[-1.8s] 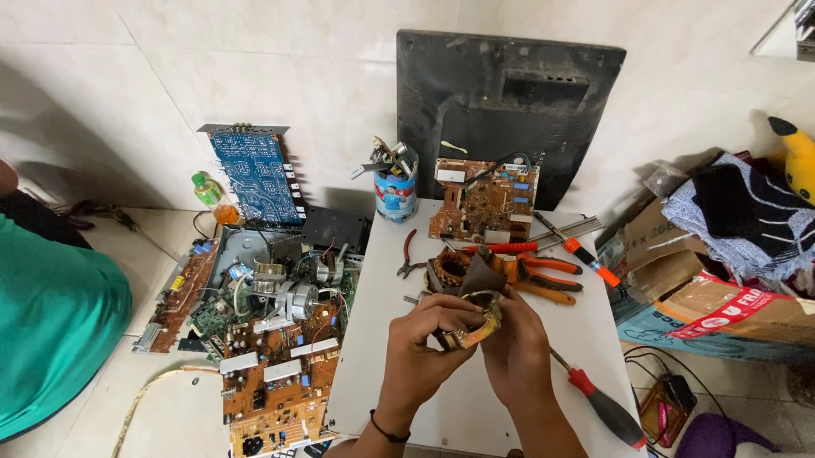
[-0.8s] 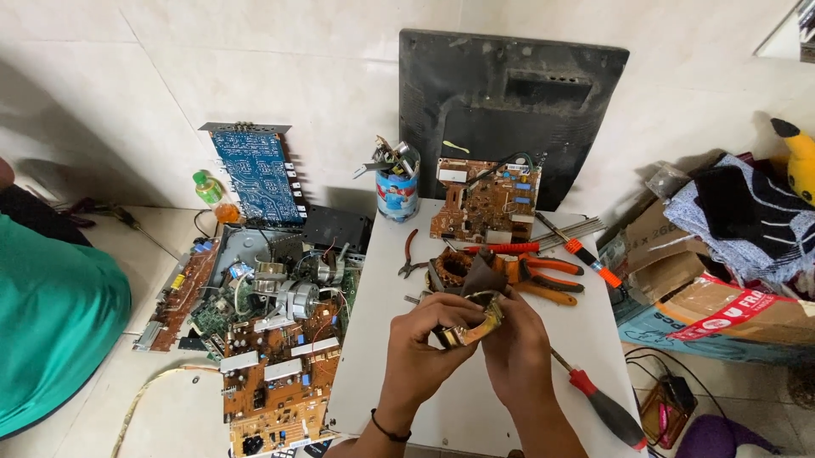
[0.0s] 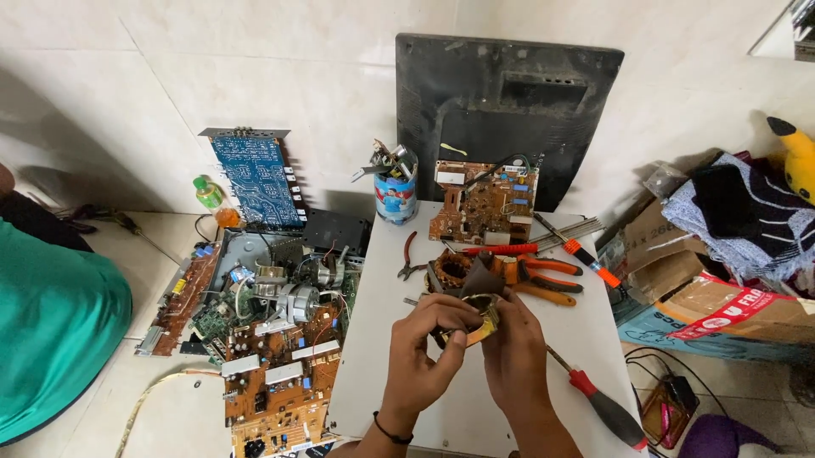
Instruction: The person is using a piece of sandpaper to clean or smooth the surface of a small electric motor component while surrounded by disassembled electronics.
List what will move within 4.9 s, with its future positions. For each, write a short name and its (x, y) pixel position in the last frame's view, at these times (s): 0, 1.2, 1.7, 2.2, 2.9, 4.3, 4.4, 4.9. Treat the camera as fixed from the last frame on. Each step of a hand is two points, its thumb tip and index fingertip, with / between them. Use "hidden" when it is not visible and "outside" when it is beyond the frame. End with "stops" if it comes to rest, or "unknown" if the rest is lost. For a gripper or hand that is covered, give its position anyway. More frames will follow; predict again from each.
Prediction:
brass-colored motor end cover with rotor shaft: (469, 323) (465, 327) (459, 323) (462, 328) (464, 326) (444, 303) (441, 302) (447, 312)
dark brown piece of sandpaper: (481, 280) (488, 285) (483, 294) (476, 291) (493, 285) (482, 293) (477, 296) (472, 282)
left hand: (464, 341)/(465, 340) (473, 341)/(472, 341) (449, 326)/(450, 334) (439, 302)/(461, 323) (493, 354)/(477, 282) (470, 316)/(457, 268) (460, 312)/(456, 273) (439, 293)/(460, 292)
right hand: (483, 322)/(477, 305) (500, 307)/(483, 293) (490, 308)/(476, 296) (495, 305)/(479, 291) (502, 301)/(490, 290) (484, 304)/(486, 286) (485, 306)/(482, 289) (479, 315)/(468, 292)

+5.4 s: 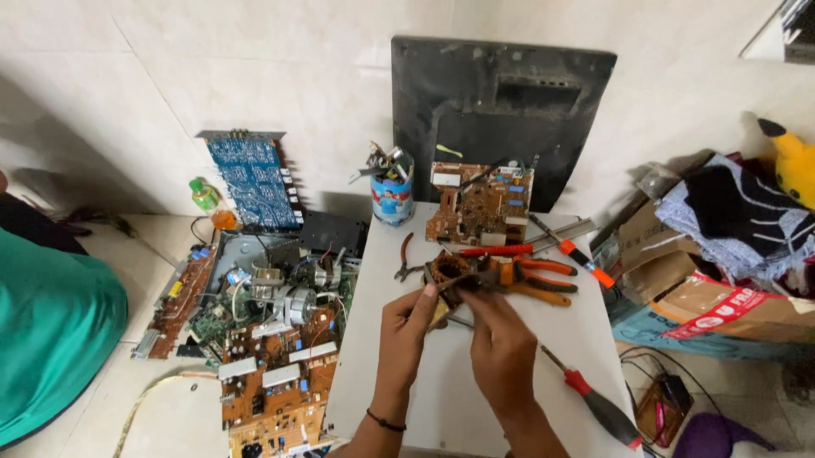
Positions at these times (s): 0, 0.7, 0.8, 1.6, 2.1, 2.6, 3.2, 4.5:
dark brown piece of sandpaper: (463, 282) (465, 285) (470, 291) (464, 282) (470, 280) (469, 290) (476, 278) (475, 303)
left hand: (429, 290)/(438, 320) (429, 293)/(432, 323) (429, 293)/(438, 319) (429, 293)/(448, 307) (414, 290)/(448, 288) (429, 292)/(450, 303) (449, 314)/(454, 308) (463, 331)/(457, 334)
right hand: (473, 314)/(461, 290) (475, 317)/(459, 290) (465, 321)/(453, 301) (471, 312)/(462, 288) (473, 314)/(467, 291) (466, 321)/(451, 300) (476, 308)/(468, 285) (478, 309)/(478, 288)

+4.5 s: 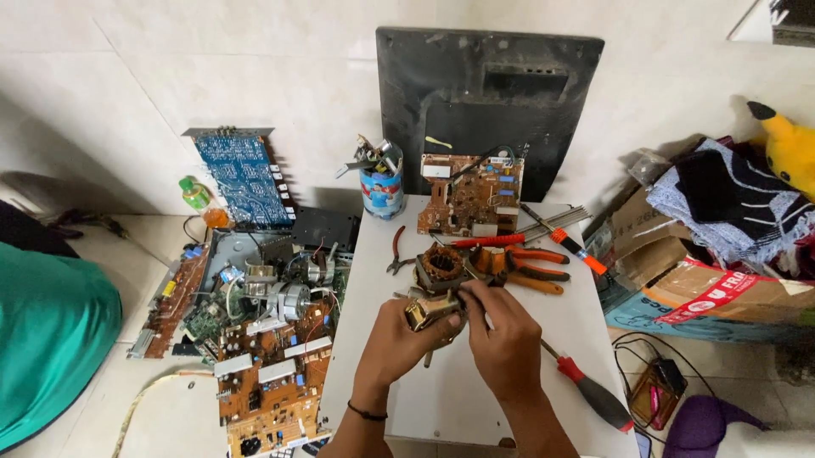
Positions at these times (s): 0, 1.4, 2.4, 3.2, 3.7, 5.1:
dark brown piece of sandpaper: (466, 296) (467, 299) (464, 310) (472, 302) (479, 304) (478, 310)
left hand: (455, 324)/(449, 327) (453, 327)/(451, 324) (417, 295)/(426, 281) (434, 301)/(428, 285) (448, 311)/(441, 295) (437, 303)/(435, 291)

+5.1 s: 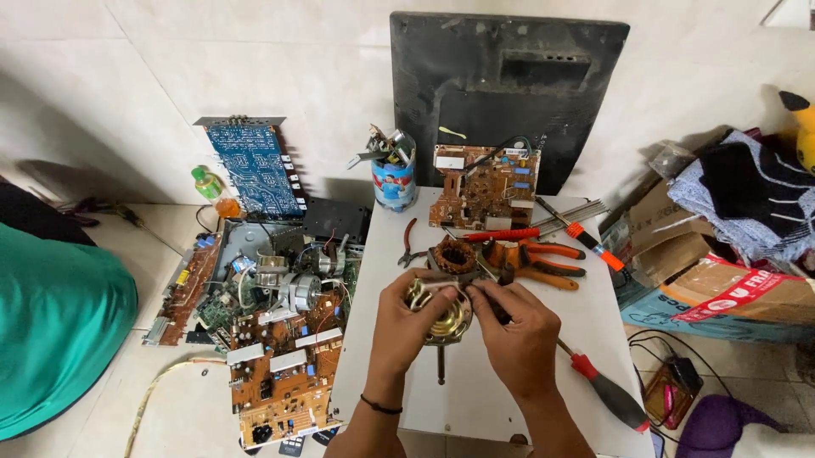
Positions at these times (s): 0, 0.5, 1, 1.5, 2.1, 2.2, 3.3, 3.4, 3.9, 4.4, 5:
left hand: (451, 295)/(448, 282) (455, 296)/(450, 282) (460, 306)/(457, 294) (465, 314)/(462, 301) (461, 308)/(459, 295) (448, 294)/(446, 282) (453, 293)/(450, 274) (462, 308)/(463, 288) (451, 295)/(457, 283) (443, 283)/(457, 281) (433, 278)/(447, 280)

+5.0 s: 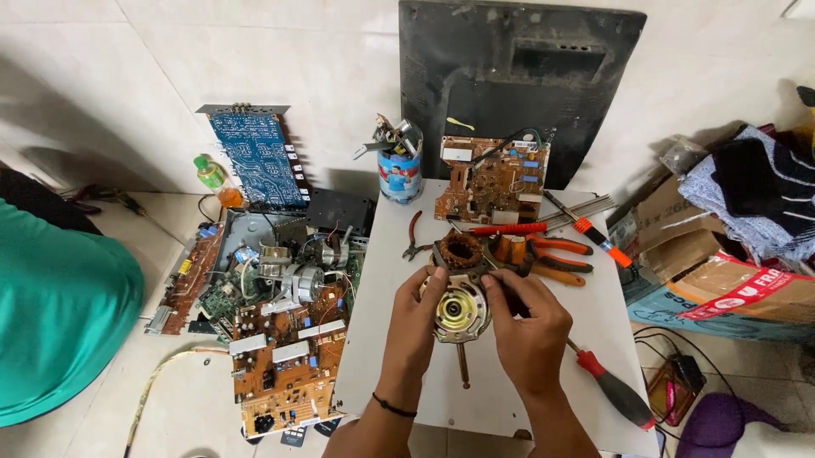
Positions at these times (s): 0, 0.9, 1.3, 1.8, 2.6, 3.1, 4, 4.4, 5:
brass-colored motor end cover with rotor shaft: (457, 309) (465, 307) (453, 296) (429, 291) (446, 305) (445, 306) (456, 316) (440, 300) (439, 301)
dark brown piece of sandpaper: (512, 296) (524, 295) (514, 297) (490, 308) (504, 308) (502, 307) (506, 305) (500, 307) (498, 306)
left hand: (439, 274)/(454, 276) (464, 323)/(461, 286) (456, 304)/(444, 282) (432, 278)/(416, 282) (470, 305)/(460, 284) (469, 308)/(462, 284) (476, 321)/(469, 299) (456, 289)/(445, 275) (451, 286)/(438, 280)
right hand: (489, 284)/(495, 272) (502, 282)/(507, 269) (492, 286)/(496, 272) (470, 300)/(474, 286) (484, 297)/(488, 276) (483, 297)/(486, 277) (485, 291)/(491, 278) (479, 294)/(481, 278) (475, 295)/(481, 278)

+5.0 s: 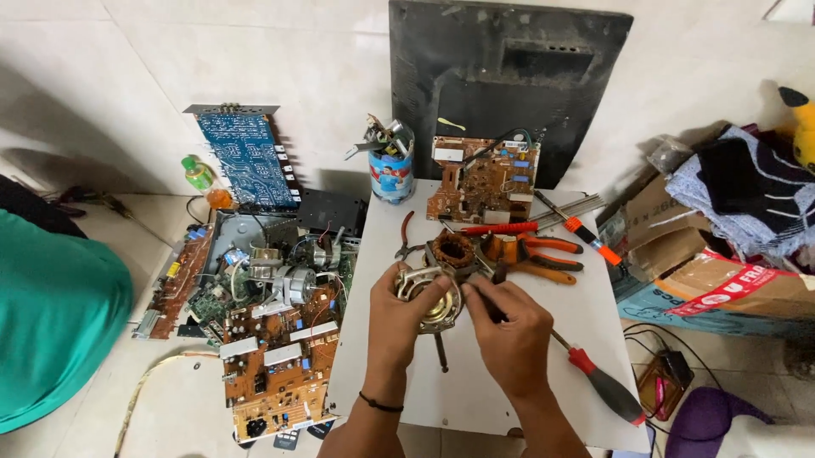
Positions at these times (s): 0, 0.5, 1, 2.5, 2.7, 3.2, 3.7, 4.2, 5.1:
brass-colored motor end cover with rotor shaft: (432, 299) (448, 315) (437, 304) (447, 329) (434, 306) (435, 309) (449, 322) (454, 326) (438, 304)
left hand: (444, 284)/(430, 278) (467, 311)/(460, 285) (450, 294)/(437, 286) (459, 323)/(456, 302) (444, 291)/(430, 288) (446, 297)/(436, 285) (462, 319)/(455, 297) (473, 318)/(467, 295) (448, 292)/(438, 282)

